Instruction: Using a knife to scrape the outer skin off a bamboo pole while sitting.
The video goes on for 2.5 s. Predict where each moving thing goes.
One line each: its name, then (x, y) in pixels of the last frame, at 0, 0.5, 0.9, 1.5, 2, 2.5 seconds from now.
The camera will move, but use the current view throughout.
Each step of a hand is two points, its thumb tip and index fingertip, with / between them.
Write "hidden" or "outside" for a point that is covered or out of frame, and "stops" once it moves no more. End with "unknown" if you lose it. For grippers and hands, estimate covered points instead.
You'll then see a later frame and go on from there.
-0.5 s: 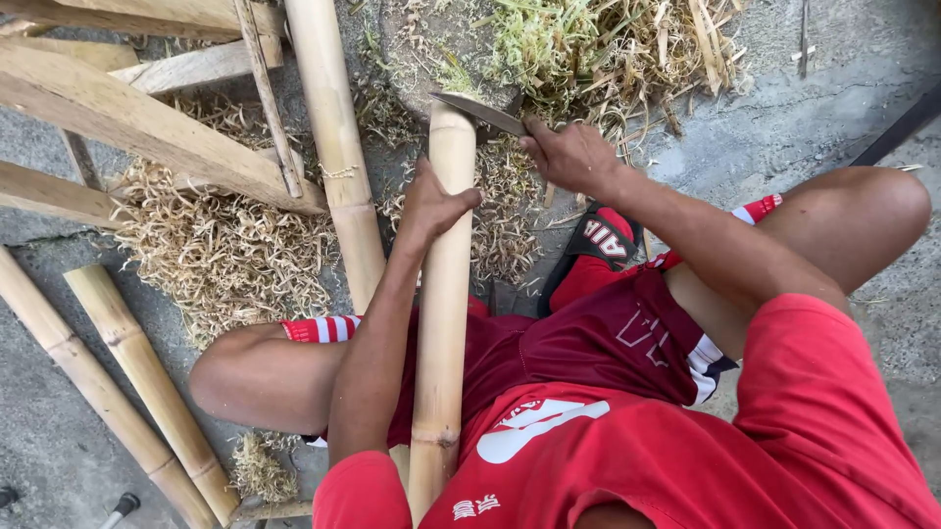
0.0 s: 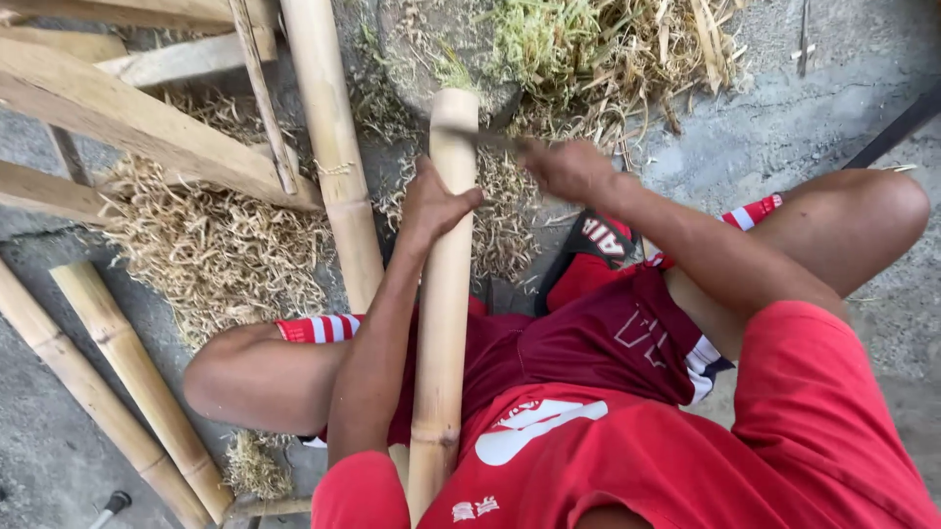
knife with a long blade: (497, 140) (508, 108) (498, 133) (494, 145) (503, 123) (503, 129)
right hand: (532, 165)/(521, 138) (535, 130)/(541, 123) (524, 155)/(523, 131) (519, 163)/(522, 146) (536, 147)/(538, 136) (538, 147)/(533, 140)

